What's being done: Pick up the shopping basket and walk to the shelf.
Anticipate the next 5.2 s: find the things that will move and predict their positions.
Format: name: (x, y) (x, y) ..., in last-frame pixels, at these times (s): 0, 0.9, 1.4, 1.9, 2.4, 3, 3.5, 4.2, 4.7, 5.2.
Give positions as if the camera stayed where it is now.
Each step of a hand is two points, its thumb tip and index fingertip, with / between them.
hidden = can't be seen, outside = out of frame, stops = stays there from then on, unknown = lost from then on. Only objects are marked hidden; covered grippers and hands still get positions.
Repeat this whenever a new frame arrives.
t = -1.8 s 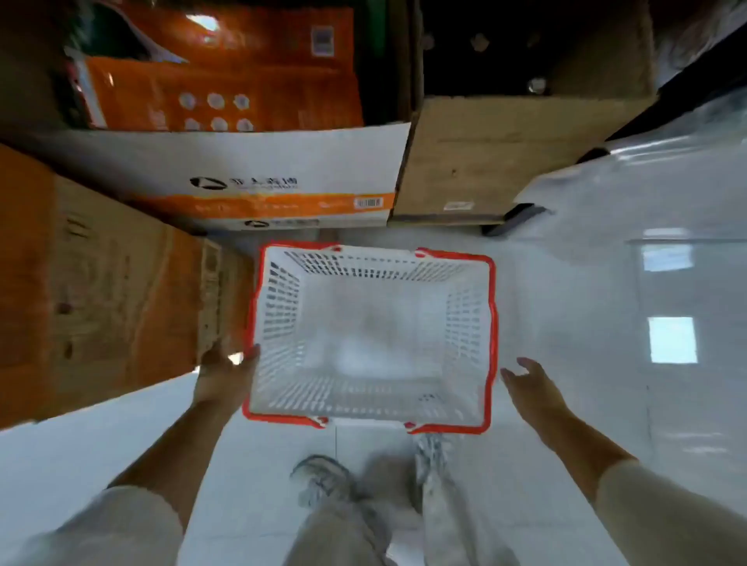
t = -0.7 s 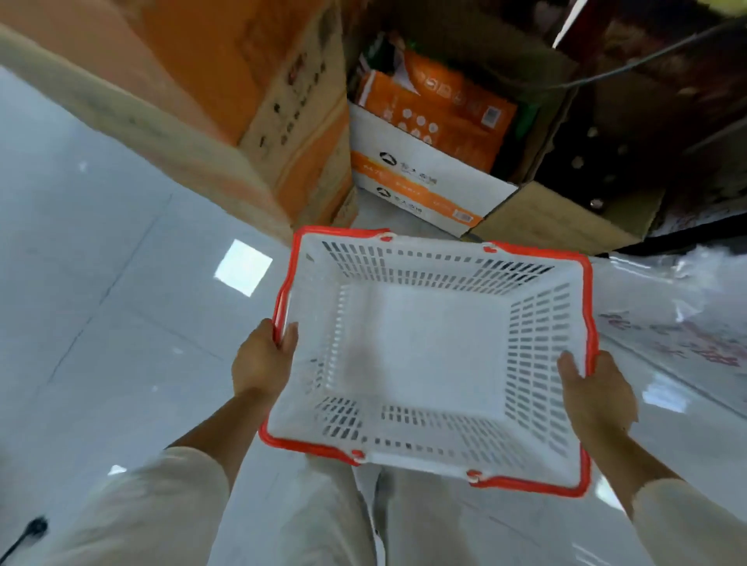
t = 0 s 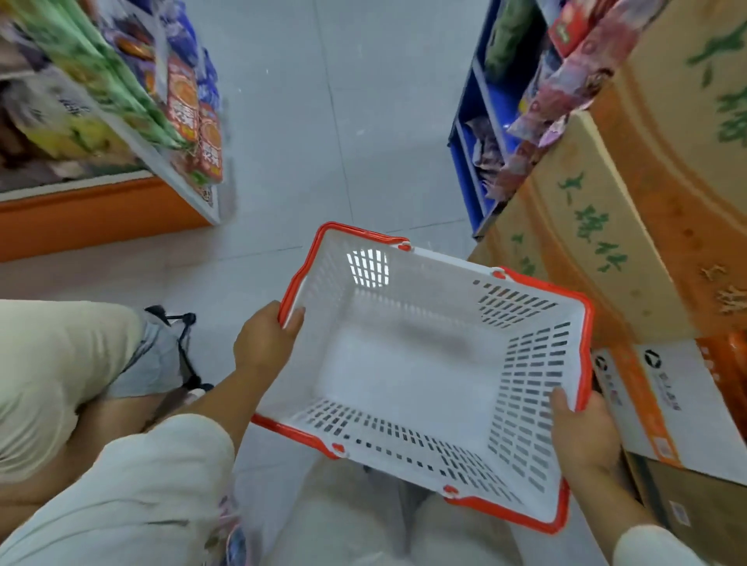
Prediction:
white shopping basket with red handles: (423, 373) (104, 150) outside outside outside outside outside outside outside outside
left hand: (299, 306)/(288, 327) outside outside outside outside outside outside outside outside outside
right hand: (558, 388)/(563, 399) (214, 85)/(226, 100) (33, 74)/(50, 89) outside outside outside outside outside outside outside

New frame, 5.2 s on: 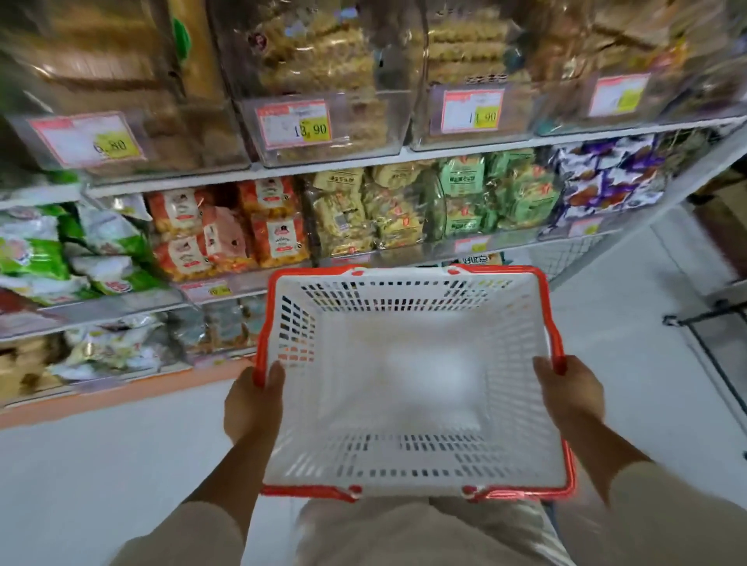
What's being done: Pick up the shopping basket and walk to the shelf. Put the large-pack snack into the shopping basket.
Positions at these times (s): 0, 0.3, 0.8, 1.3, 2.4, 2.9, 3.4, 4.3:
white shopping basket with red handles: (411, 383) (435, 368) (447, 388) (423, 386) (408, 358) stops
large green and orange biscuit pack: (425, 287) (425, 287) (425, 287) (425, 287) (425, 287) (424, 289) (412, 310) (361, 321)
left hand: (274, 363)/(271, 382) (318, 377)/(318, 400) (355, 401)/(359, 422) (355, 394)/(357, 407) (394, 364)/(378, 350) (421, 289)/(404, 285) (402, 320)/(396, 311) (352, 317)/(343, 310)
right hand: (540, 356)/(546, 375) (539, 323)/(548, 334) (525, 348)/(534, 354) (480, 361)/(486, 364) (448, 352)/(450, 335) (429, 305)/(429, 289) (428, 318)/(439, 294) (406, 248)/(426, 241)

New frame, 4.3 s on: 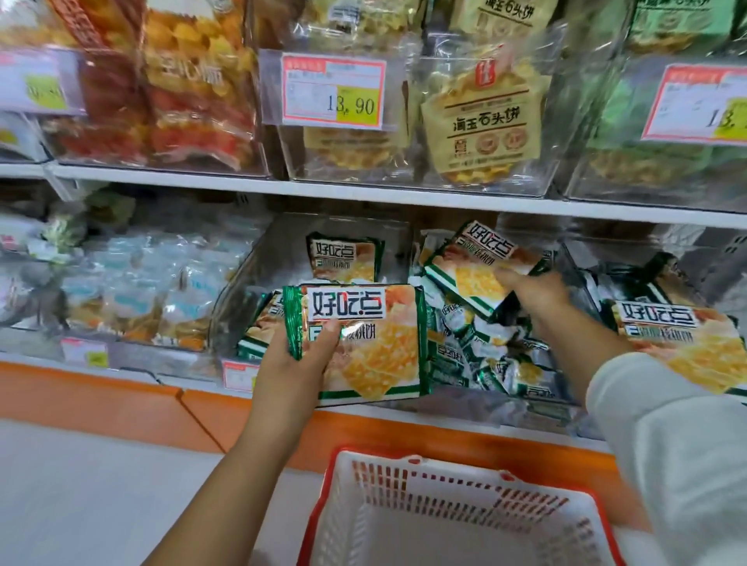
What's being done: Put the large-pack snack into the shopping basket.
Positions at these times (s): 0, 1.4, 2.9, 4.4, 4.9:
large green and orange biscuit pack: (356, 343) (285, 516) (382, 535) stops
large green and orange biscuit pack: (482, 268) (391, 519) (388, 502) stops
large green and orange biscuit pack: (261, 327) (261, 327) (261, 327) (225, 360) (207, 361)
left hand: (336, 318)/(328, 310) (262, 493)/(268, 485) (296, 499)/(302, 448) (211, 351)/(206, 343) (195, 355)/(190, 340)
right hand: (495, 263)/(537, 273) (414, 512)/(418, 502) (400, 477)/(396, 460) (330, 276)/(331, 264) (356, 268)/(369, 253)

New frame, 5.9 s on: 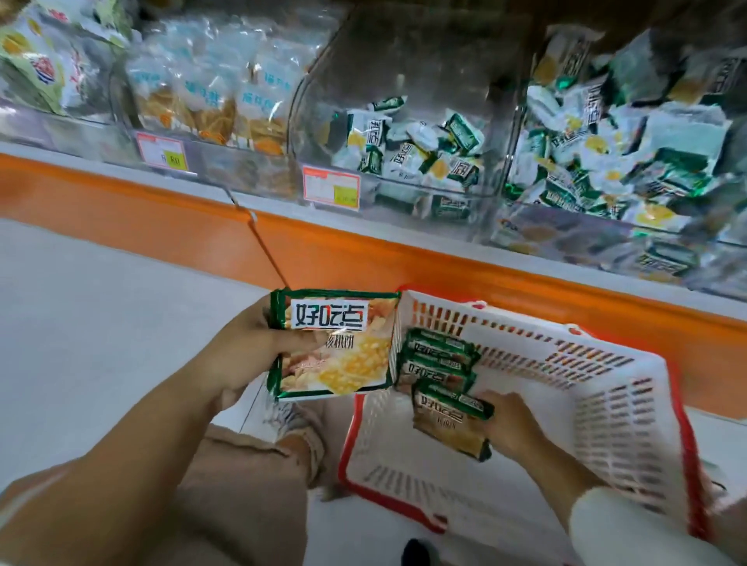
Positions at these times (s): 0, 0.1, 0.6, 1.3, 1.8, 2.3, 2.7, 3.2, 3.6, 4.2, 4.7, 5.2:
large green and orange biscuit pack: (334, 343) (345, 337) (424, 385) (426, 412) (435, 405) stops
large green and orange biscuit pack: (452, 419) (434, 409) (435, 398) (437, 384) stops
large green and orange biscuit pack: hidden hidden hidden hidden outside outside outside (651, 194) (634, 181) (597, 193) (491, 248) (356, 310)
large green and orange biscuit pack: hidden hidden hidden hidden outside outside outside outside outside outside outside (451, 450)
left hand: (326, 346)/(329, 313) (334, 342)/(338, 309) (413, 384)/(410, 359) (371, 387)/(370, 380) (527, 291)/(538, 244) (598, 243)/(624, 211) (685, 246)/(686, 216) (678, 182)/(643, 177) (673, 158)/(635, 157) (633, 172)/(621, 155) (527, 248)/(494, 231) (341, 319)/(341, 296)
right hand: (458, 423)/(465, 410) (439, 419)/(451, 405) (456, 345)/(446, 354) (439, 421)/(450, 411) (708, 295)/(700, 286) outside outside outside outside outside outside (459, 448)/(471, 428)

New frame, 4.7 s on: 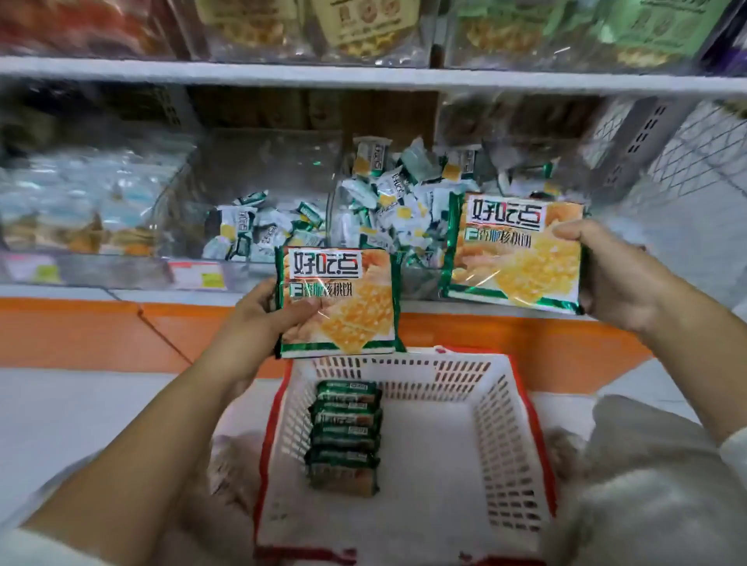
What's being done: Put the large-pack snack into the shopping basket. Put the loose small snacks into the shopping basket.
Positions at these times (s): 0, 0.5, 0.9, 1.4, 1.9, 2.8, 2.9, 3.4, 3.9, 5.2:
large green and orange biscuit pack: (340, 301) (236, 377) (265, 396) (330, 412) (335, 387) (343, 389) stops
large green and orange biscuit pack: (515, 253) (350, 486) (332, 487) stops
small green and white snack packets: (244, 209) (244, 209) (244, 209) (244, 209) (244, 209) (244, 209) (244, 209) (258, 205) (264, 205) (398, 384)
small green and white snack packets: (296, 216) (296, 216) (296, 216) (296, 216) (296, 216) (296, 216) (296, 216) (287, 224) (284, 210) (432, 396)
left hand: (325, 303)/(315, 292) (210, 387)/(212, 367) (242, 401)/(242, 382) (308, 413)/(302, 394) (273, 423)/(274, 404) (227, 226)/(228, 201) (234, 227)/(231, 200) (264, 232)/(252, 192) (273, 212)/(261, 205) (393, 388)/(400, 364)
right hand: (549, 226)/(522, 238) (358, 483)/(371, 461) (340, 511)/(356, 481) (339, 403)/(343, 396) (343, 382)/(356, 372) (272, 211)/(260, 202) (269, 204)/(263, 190) (291, 242)/(283, 211) (281, 227)/(272, 194) (413, 414)/(420, 371)

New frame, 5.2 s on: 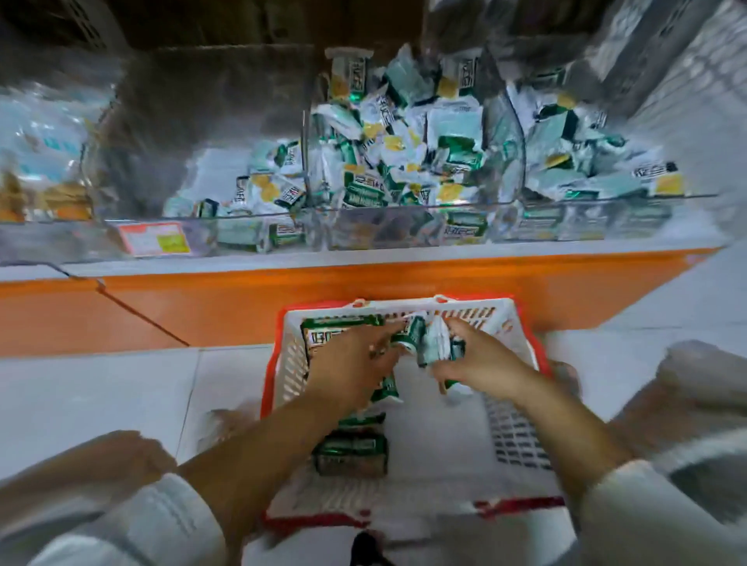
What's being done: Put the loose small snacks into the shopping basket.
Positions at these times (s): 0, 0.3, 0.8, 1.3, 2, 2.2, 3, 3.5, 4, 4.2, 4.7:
small green and white snack packets: (405, 338) (432, 375) (426, 380) (418, 380) (418, 380) (418, 380) (418, 380) (418, 380) (418, 380) (418, 380) hidden
small green and white snack packets: (441, 347) (451, 391) (447, 396) (449, 390) (449, 390) (449, 390) (449, 390) (449, 390) (449, 390) hidden hidden
small green and white snack packet: (364, 187) (364, 187) (364, 187) (364, 187) (381, 178) (381, 175) (388, 238) (418, 403) (405, 419) (405, 419) hidden
small green and white snack packets: (411, 179) (411, 179) (411, 179) (411, 179) (420, 179) (420, 181) (498, 205) (459, 420) (462, 433) (462, 433) hidden
left hand: (400, 343)/(405, 316) (437, 371)/(436, 363) (419, 394)/(420, 376) (416, 247)/(430, 233) (392, 203)/(378, 182) (389, 186)/(376, 160) (397, 251)/(399, 216) (426, 407)/(416, 400) (399, 369)/(400, 357) (371, 325)/(384, 313) (192, 184)/(190, 149)
right hand: (424, 368)/(428, 321) (436, 393)/(441, 384) (453, 379)/(462, 368) (468, 272)/(460, 259) (414, 201)/(408, 160) (415, 199)/(409, 169) (500, 178)/(494, 176) (449, 402)/(455, 406) (463, 382)/(458, 379) (431, 339)/(423, 339) (233, 140)/(204, 127)

